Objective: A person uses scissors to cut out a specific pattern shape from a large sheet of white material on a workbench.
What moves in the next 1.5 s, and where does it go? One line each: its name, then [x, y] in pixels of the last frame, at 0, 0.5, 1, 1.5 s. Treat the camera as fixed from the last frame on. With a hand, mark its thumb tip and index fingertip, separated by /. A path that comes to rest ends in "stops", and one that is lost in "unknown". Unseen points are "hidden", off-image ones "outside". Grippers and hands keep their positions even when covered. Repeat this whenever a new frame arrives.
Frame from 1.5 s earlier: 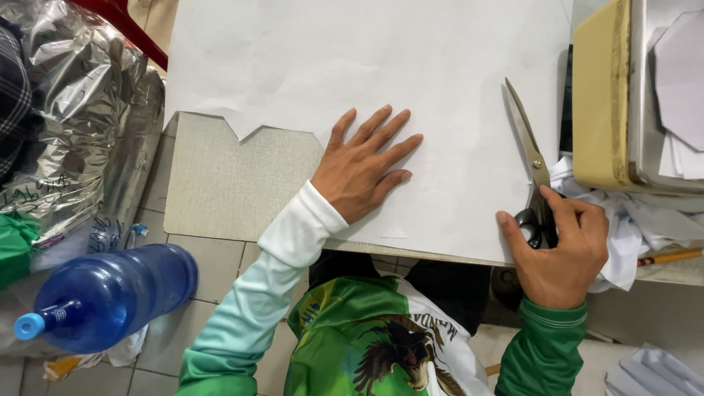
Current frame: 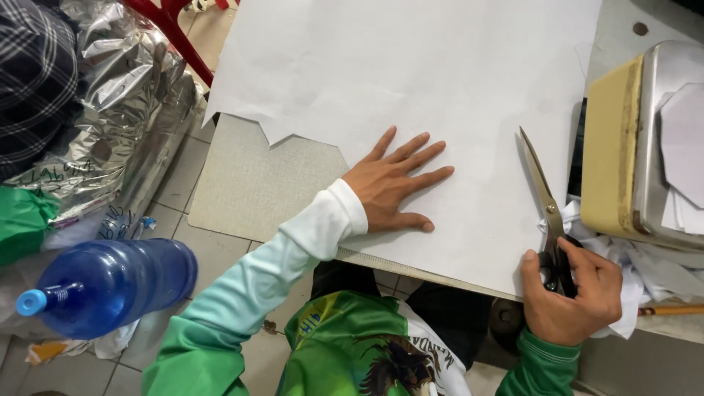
large white paper sheet: [407, 121] [383, 107] [390, 100] [390, 100]
black-handled scissors: [551, 211] [562, 211] stops
left hand: [432, 229]/[454, 168] [386, 196]/[409, 136] [377, 165]/[387, 123] [374, 194]/[381, 178]
right hand: [536, 249]/[562, 238] [547, 250]/[568, 240] [556, 249]/[565, 246] [596, 272]/[598, 268]

